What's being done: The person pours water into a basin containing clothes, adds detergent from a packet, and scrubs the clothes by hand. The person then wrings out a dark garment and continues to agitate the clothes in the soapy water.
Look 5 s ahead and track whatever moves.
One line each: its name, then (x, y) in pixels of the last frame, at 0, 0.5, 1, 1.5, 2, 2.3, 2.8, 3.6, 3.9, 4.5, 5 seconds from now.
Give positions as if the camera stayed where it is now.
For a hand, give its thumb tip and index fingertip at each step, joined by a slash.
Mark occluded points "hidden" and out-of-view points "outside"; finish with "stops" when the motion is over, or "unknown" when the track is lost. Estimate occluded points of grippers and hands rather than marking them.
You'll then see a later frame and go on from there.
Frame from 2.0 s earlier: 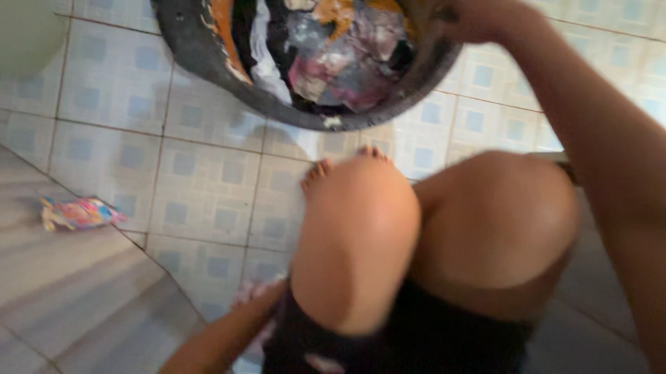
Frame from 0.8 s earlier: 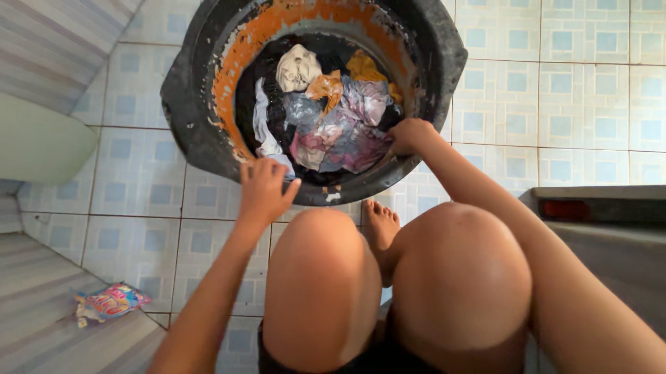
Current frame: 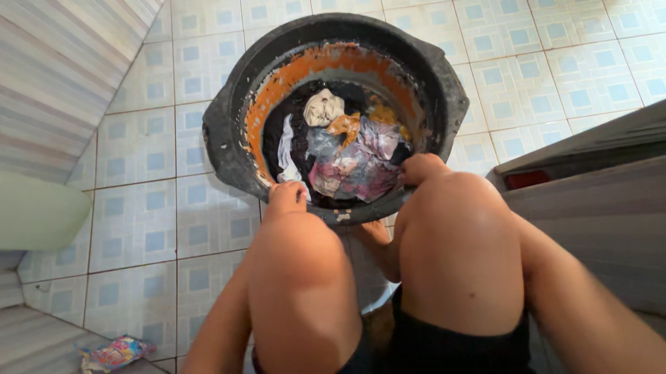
pink and grey patterned garment: (354, 161) (354, 161) (362, 164) (362, 166) (365, 171) (364, 185) (366, 180) (365, 173) (356, 166) (359, 164) (362, 171)
cream cloth: (324, 107) (324, 107) (324, 107) (324, 107) (341, 96) (354, 132) (360, 113) stops
left hand: (305, 193)/(303, 191) (294, 110)/(291, 108) (353, 172)/(338, 136) (340, 156)/(335, 140) (348, 168)/(336, 147) (354, 200)/(345, 163) (365, 198)/(352, 155) (349, 177)/(350, 167) (334, 168)/(328, 149) (351, 178)/(346, 159) (348, 180)/(348, 162)
right hand: (400, 178)/(405, 175) (384, 94)/(388, 93) (347, 156)/(351, 129) (360, 143)/(363, 147) (335, 138)/(338, 117) (349, 175)/(352, 152) (363, 182)/(383, 147) (376, 163)/(371, 160) (376, 156)/(381, 138) (375, 160)/(369, 144) (364, 169)/(373, 160)

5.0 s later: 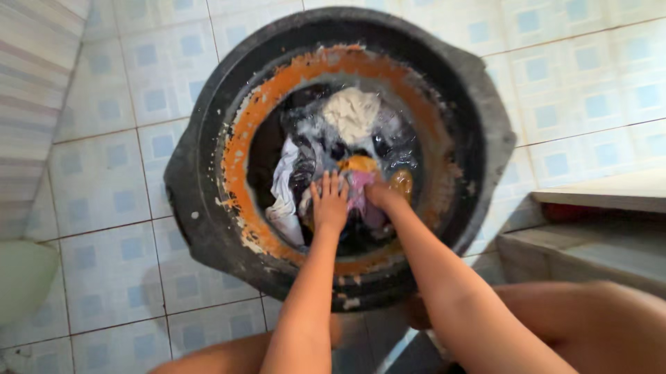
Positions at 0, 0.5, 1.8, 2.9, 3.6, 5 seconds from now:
pink and grey patterned garment: (359, 192) (312, 151) (320, 152) (329, 151) (349, 173) (354, 206)
left hand: (344, 203)/(342, 181) (285, 122)/(283, 121) (301, 177)/(296, 167) (263, 155)/(265, 142) (355, 207)/(340, 170) (363, 202)/(349, 191)
right hand: (362, 185)/(371, 170) (332, 126)/(347, 122) (341, 175)/(343, 165) (385, 130)/(383, 110) (355, 183)/(373, 155) (370, 184)/(376, 177)

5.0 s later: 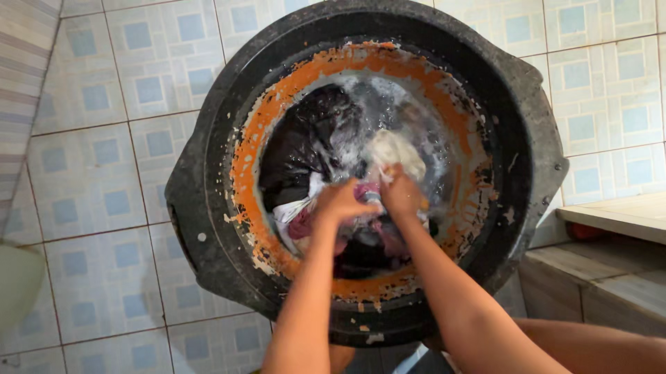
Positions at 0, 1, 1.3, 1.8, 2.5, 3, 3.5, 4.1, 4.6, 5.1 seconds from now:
pink and grey patterned garment: (364, 203) (359, 225) stops
black jersey with neon trim and pale blue sleeves: (307, 140) (353, 137) (339, 168) (354, 153) (342, 154) (355, 156) (351, 159) (310, 127) (342, 143) (342, 140)
left hand: (375, 200)/(359, 186) (304, 121)/(299, 107) (285, 172)/(258, 161) (352, 182)/(337, 160) (285, 165)/(284, 151) (332, 191)/(309, 169) (344, 175)/(329, 162) (271, 121)/(266, 117) (326, 164)/(305, 137) (326, 157)/(315, 140)
right hand: (383, 178)/(390, 170) (380, 167)/(390, 142) (403, 179)/(409, 149) (362, 178)/(380, 149) (400, 156)/(383, 137) (421, 174)/(423, 135) (357, 172)/(372, 154) (322, 109)/(331, 92) (328, 155)/(328, 121) (331, 148)/(342, 143)

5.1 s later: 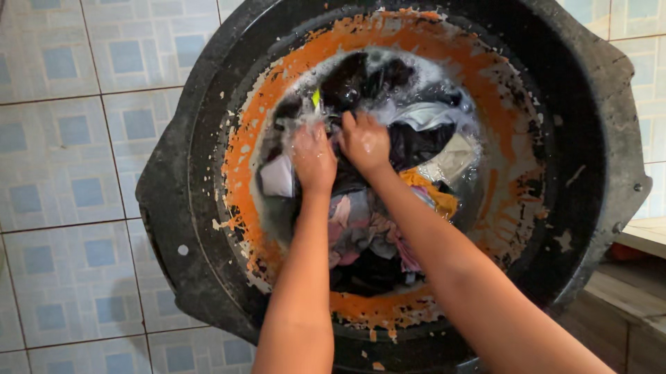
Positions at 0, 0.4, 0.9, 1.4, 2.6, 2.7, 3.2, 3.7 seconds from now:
black jersey with neon trim and pale blue sleeves: (349, 119) (350, 130) (353, 138) (361, 138) (395, 89) (406, 75) (371, 73) (336, 75)
left hand: (330, 139)/(318, 119) (336, 158)/(322, 130) (327, 170)/(314, 144) (343, 165)/(314, 140) (399, 41)/outside outside outside outside
right hand: (336, 129)/(349, 123) (341, 146)/(323, 100) (348, 154)/(351, 133) (410, 126)/(417, 103) (507, 39)/outside (548, 12)/outside (518, 74)/outside (562, 4)/outside

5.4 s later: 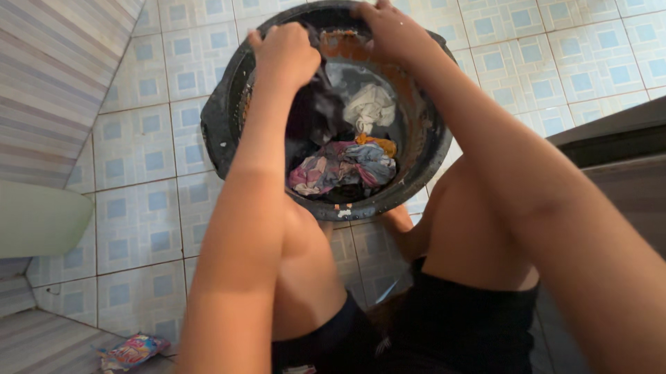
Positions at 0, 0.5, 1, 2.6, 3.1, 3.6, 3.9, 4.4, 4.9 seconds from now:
black jersey with neon trim and pale blue sleeves: (310, 91) (316, 65) (319, 68) (319, 55) (331, 93) (333, 87) (338, 117) (348, 137) (357, 166)
left hand: (312, 45)/(310, 40) (247, 28)/(239, 19) (265, 38)/(261, 33) (250, 40)/(257, 14) (267, 111)/(293, 93) (288, 72)/(291, 53) (303, 112)/(300, 105) (329, 144)/(327, 139) (336, 175)/(335, 166)
right hand: (367, 48)/(355, 17) (348, 64)/(341, 49) unknown

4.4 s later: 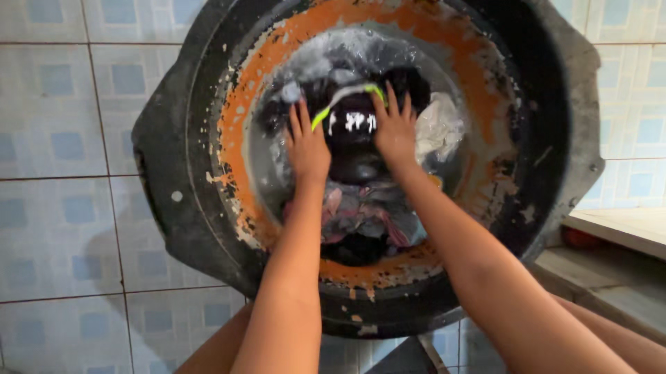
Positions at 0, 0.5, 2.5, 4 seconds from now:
black jersey with neon trim and pale blue sleeves: (352, 127) (359, 176) outside (350, 115)
left hand: (320, 133)/(319, 121) (325, 183)/(326, 167) unknown
right hand: (384, 124)/(376, 94) (394, 182)/(389, 151) unknown

